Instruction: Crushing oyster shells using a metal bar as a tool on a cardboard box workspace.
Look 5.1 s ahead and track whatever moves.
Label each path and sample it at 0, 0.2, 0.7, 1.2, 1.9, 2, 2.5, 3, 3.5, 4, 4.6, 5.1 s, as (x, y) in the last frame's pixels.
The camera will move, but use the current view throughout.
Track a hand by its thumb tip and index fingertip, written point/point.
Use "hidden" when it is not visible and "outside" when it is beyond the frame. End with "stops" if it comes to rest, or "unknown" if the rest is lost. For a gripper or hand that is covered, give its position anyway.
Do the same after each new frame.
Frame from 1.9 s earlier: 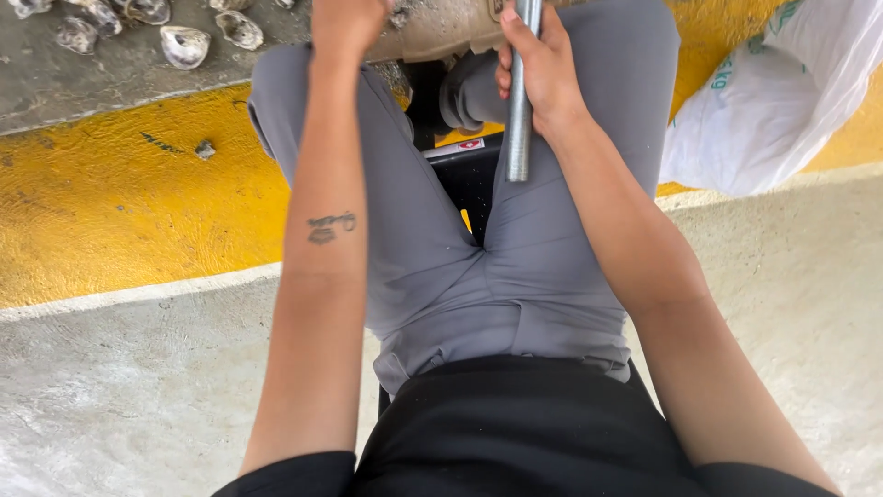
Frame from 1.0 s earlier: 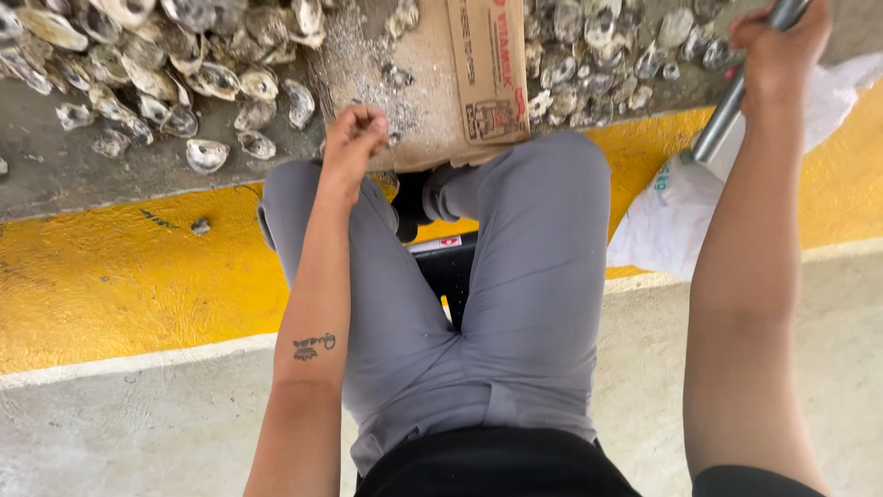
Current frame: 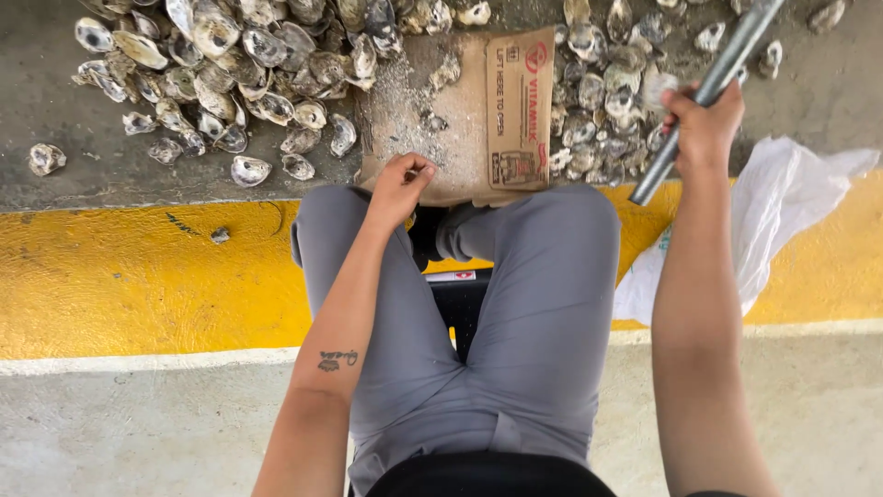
metal bar: (709, 91) (669, 112) (550, 180) (507, 193) (466, 201) (467, 200) (464, 212) (465, 202) (466, 211) (467, 204) (484, 202) (544, 179)
round grey oyster shell: (658, 90) (608, 126) (482, 196) (424, 135) (418, 134) (418, 135) (417, 138) (419, 133) (419, 135) (420, 133) (422, 135) hidden
left hand: (432, 170)/(430, 167) (470, 178)/(470, 167) (470, 201)/(475, 194) (428, 143)/(416, 131) (419, 151)/(403, 127) (419, 151)/(403, 128) (419, 152)/(404, 128) (418, 150)/(405, 126) (418, 151)/(405, 126) (418, 150)/(404, 124) (422, 152)/(405, 128) (311, 92)/(301, 85)
right hand: (668, 95)/(694, 82) (618, 127)/(647, 94) (524, 201)/(533, 178) (488, 202)/(494, 191) (458, 219)/(474, 186) (458, 219)/(474, 188) (455, 223)/(470, 190) (456, 221)/(475, 186) (457, 222)/(473, 191) (457, 218)/(472, 187) (470, 215)/(486, 189) (519, 180)/(533, 175)

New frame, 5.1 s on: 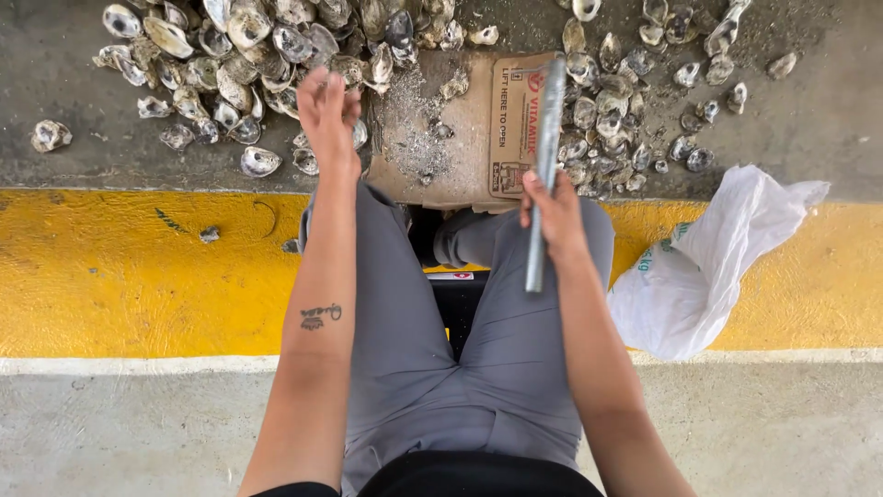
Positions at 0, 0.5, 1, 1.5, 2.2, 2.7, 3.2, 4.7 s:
metal bar: (545, 174) (665, 75) (641, 46) (608, 71) (497, 181) (487, 194) (482, 198) (471, 205)
white oyster shell: hidden hidden hidden (562, 81) (414, 114) (431, 132) (432, 130) (431, 125)
left hand: (338, 79)/(328, 73) (363, 91)/(358, 92) (377, 95)/(372, 94) (496, 134)/(494, 119) (415, 128)/(409, 118) (424, 150)/(423, 117) (434, 145)/(418, 119) (433, 146)/(418, 118)
right hand: (523, 173)/(534, 171) (636, 97)/(671, 74) (624, 82)/(649, 56) (587, 73)/(590, 62) (481, 186)/(489, 171) (475, 192)/(479, 186) (468, 194)/(476, 189) (460, 198)/(473, 204)

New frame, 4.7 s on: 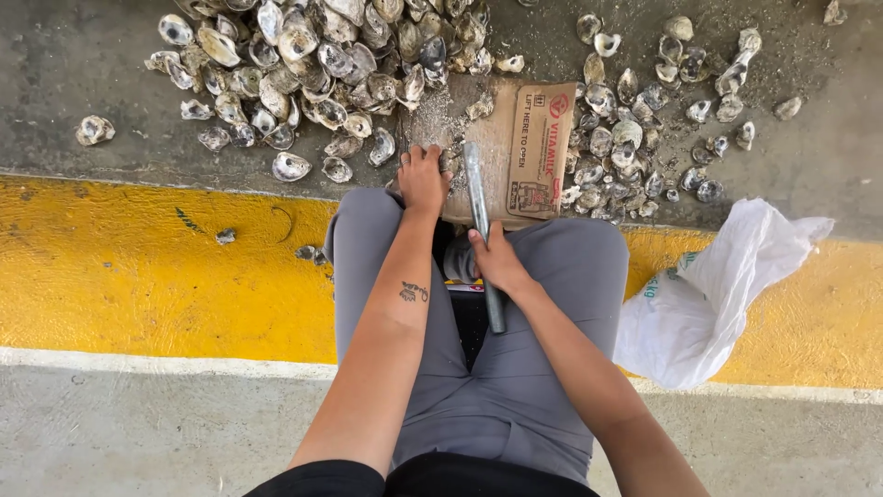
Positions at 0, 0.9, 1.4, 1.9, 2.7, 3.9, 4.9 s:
metal bar: (484, 236) (495, 221) (504, 214) (486, 239) (486, 237) (483, 236) (495, 236)
left hand: (449, 179)/(436, 153) (448, 178)/(435, 153) (449, 177)/(436, 153) (450, 178)/(434, 153) (448, 178)/(433, 153) (449, 177)/(432, 152) (445, 179)/(424, 170)

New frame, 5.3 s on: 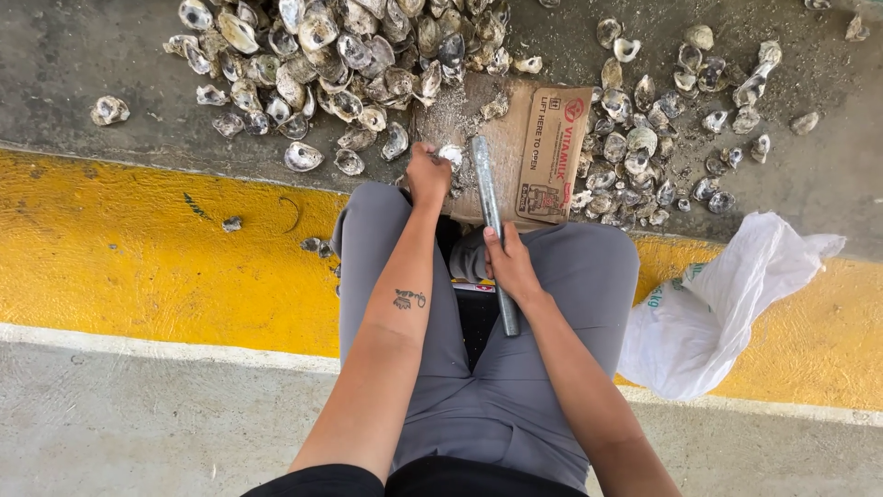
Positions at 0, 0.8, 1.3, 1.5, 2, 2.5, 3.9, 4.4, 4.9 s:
metal bar: (495, 235) (498, 221) (496, 230) (497, 222) (499, 218) (508, 231) (511, 225) (496, 237) (495, 229)
left hand: (443, 162)/(433, 154) (448, 164)/(441, 161) (448, 166)/(441, 163) (447, 166)/(441, 163) (445, 166)/(441, 162) (457, 167)/(451, 172) (441, 166)/(436, 150) (442, 164)/(438, 163) (439, 165)/(436, 163)
right hand: (485, 228)/(489, 237) (485, 226)/(496, 222) (487, 224)/(501, 219) (485, 225)/(498, 218) (489, 217)/(503, 213) (500, 220)/(502, 231) (499, 218)/(503, 225) (485, 231)/(493, 233) (483, 232)/(494, 228)

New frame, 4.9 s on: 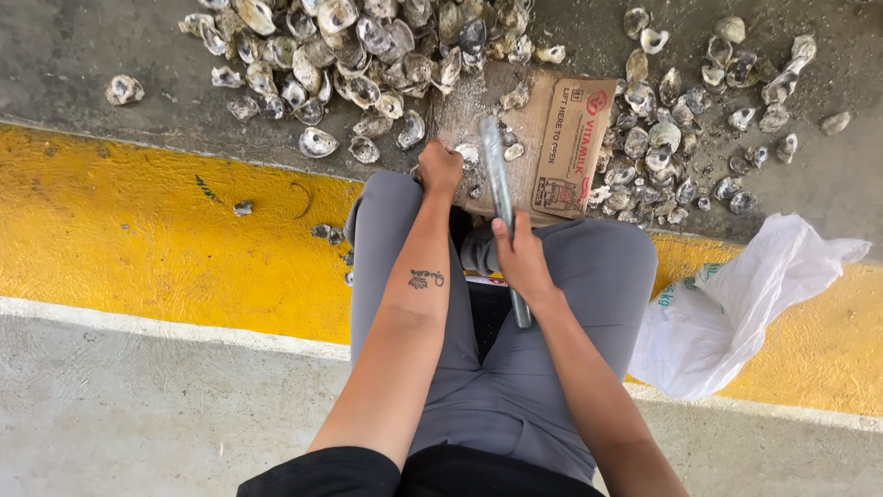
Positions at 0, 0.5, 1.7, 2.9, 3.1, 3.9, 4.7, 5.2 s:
metal bar: (506, 221) (516, 210) (507, 218) (505, 225) (511, 208) (525, 226) (501, 221) (509, 212)
right hand: (494, 223)/(505, 220) (503, 216)/(515, 209) (497, 216)/(512, 210) (498, 216)/(512, 212) (501, 214)/(515, 208) (507, 225)/(519, 227) (491, 219)/(507, 196) (496, 219)/(515, 191)

